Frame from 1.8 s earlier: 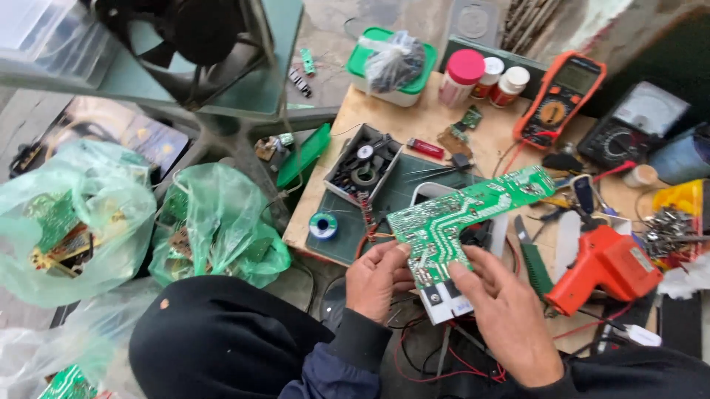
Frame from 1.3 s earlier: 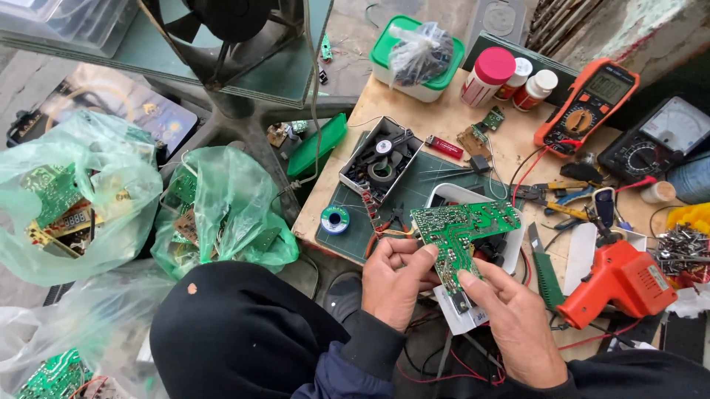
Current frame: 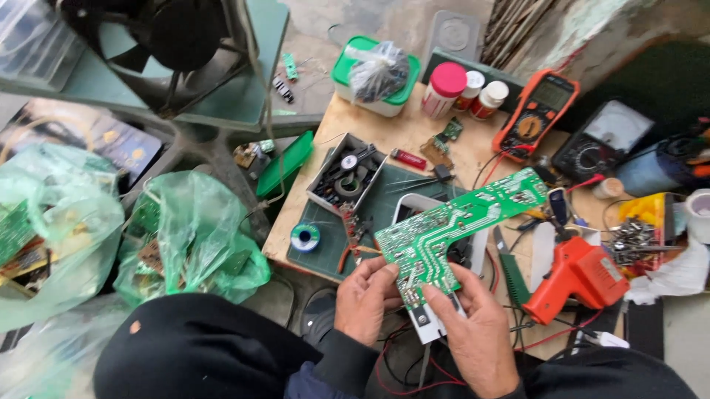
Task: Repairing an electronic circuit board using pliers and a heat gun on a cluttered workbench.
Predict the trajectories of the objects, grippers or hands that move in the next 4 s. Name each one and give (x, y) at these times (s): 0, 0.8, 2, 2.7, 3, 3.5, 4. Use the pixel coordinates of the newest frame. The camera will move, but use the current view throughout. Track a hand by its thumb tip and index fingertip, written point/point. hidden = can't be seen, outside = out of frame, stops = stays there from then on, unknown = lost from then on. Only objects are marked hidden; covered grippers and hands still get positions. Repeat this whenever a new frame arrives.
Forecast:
L-shaped circuit board with heatsink: (442, 227) (446, 226) (443, 232) (371, 219) (341, 255) (339, 265) (348, 259)
narrow display board with red LEDs: (351, 227) (349, 225) (351, 233) (360, 248) (387, 212) (385, 213) (379, 220)
left hand: (395, 268)/(396, 261) (393, 266)/(392, 262) (394, 273)/(399, 261) (397, 275)/(396, 253) (386, 279)/(380, 296) (388, 289)/(366, 299) (392, 299)/(392, 283)
right hand: (429, 289)/(440, 263) (435, 282)/(433, 264) (443, 282)/(436, 273) (412, 283)/(415, 277) (382, 302)/(390, 290) (446, 286)/(438, 276) (413, 281)/(406, 270)

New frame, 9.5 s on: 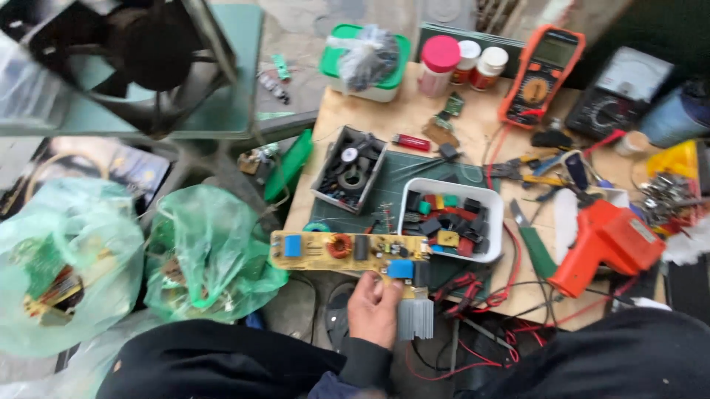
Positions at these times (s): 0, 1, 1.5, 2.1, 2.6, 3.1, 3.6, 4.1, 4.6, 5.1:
L-shaped circuit board with heatsink: (359, 253) (378, 221) (447, 235) (440, 234) (387, 215) (371, 216) (315, 201) (265, 202) (364, 210) (380, 208)
narrow display board with red LEDs: (387, 217) (361, 233) (360, 238) (363, 249) (382, 246) (379, 275) (375, 311) (384, 223) (483, 234) (497, 224)
left hand: (394, 280)/(388, 282) (385, 285)/(379, 251) (405, 291)/(415, 246) (400, 301)/(414, 245) (395, 273)/(395, 245) (390, 256)/(383, 241) (333, 260)/(330, 235) (316, 270)/(308, 241) (391, 239)/(378, 226) (406, 234)/(398, 225)

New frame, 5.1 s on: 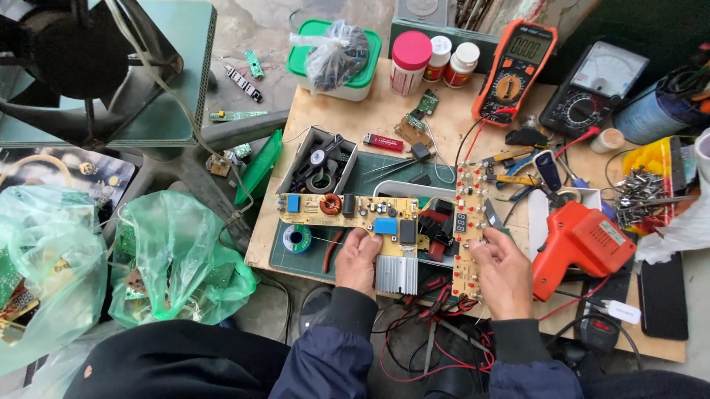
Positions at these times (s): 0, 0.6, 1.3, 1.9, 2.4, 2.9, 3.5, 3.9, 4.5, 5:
L-shaped circuit board with heatsink: (353, 213) (354, 214) (341, 221) (346, 222) (352, 225) (354, 241) (352, 243) (352, 242) (351, 239) (357, 237)
green utility knife: (491, 215) (491, 215) (491, 215) (493, 212) (430, 272) (384, 274) (377, 275) (377, 276) (382, 271) (381, 271)
left hand: (379, 239)/(372, 229) (382, 242)/(373, 233) (365, 225)/(361, 229) (382, 244)/(366, 235) (378, 235)/(377, 237) (375, 244)/(374, 247) (373, 245)/(381, 249) (373, 245)/(378, 246) (366, 246)/(371, 260) (373, 245)/(372, 244)
right hand: (473, 244)/(483, 231) (473, 247)/(489, 230) (622, 243)/(625, 233) (492, 238)/(508, 228) (442, 255)/(440, 236) (390, 288)/(395, 247) (389, 291)/(391, 250) (390, 288)/(390, 248) (398, 281)/(393, 242) (397, 281)/(385, 248)

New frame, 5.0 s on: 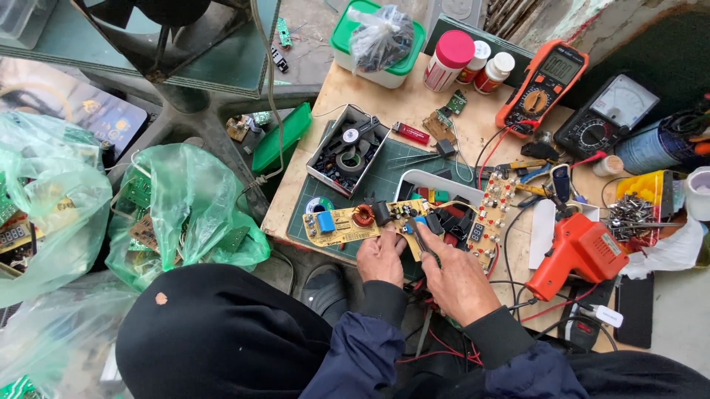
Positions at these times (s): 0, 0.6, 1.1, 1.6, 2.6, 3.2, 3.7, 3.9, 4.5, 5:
green utility knife: (424, 246) (425, 246) (423, 242) (416, 246) (425, 255) (429, 260) (425, 257) (426, 257) (424, 255) (430, 256)
right hand: (427, 260)/(416, 229) (427, 256)/(416, 226) (428, 255)/(416, 231) (417, 266)/(410, 231) (417, 266)/(418, 231) (421, 271)/(421, 233) stops

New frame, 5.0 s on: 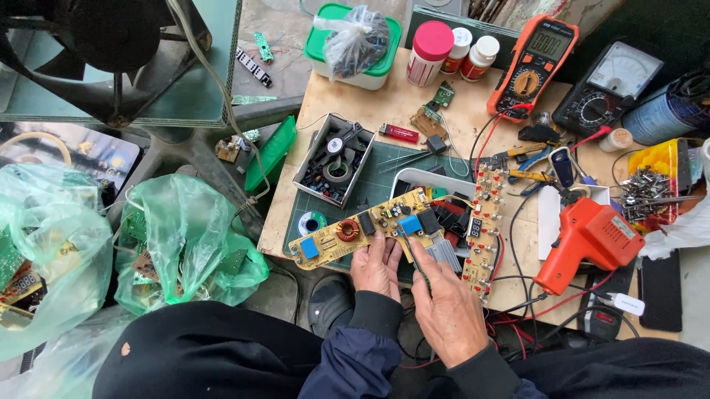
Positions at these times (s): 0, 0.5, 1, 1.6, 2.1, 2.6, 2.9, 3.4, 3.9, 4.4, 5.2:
green utility knife: (418, 265) (408, 256) (403, 249) (411, 256) (425, 262) (423, 265) (422, 263) (425, 259) (429, 262) (417, 261) (416, 260)
left hand: (379, 233)/(380, 232) (378, 234)/(383, 238) (378, 235)/(384, 240) (384, 235)/(389, 244) (387, 233)/(395, 241) (386, 231)/(395, 236) (386, 231)/(394, 229) (393, 228)/(395, 232) (394, 228)/(394, 237) (394, 228)/(396, 240) (393, 229)/(394, 243)

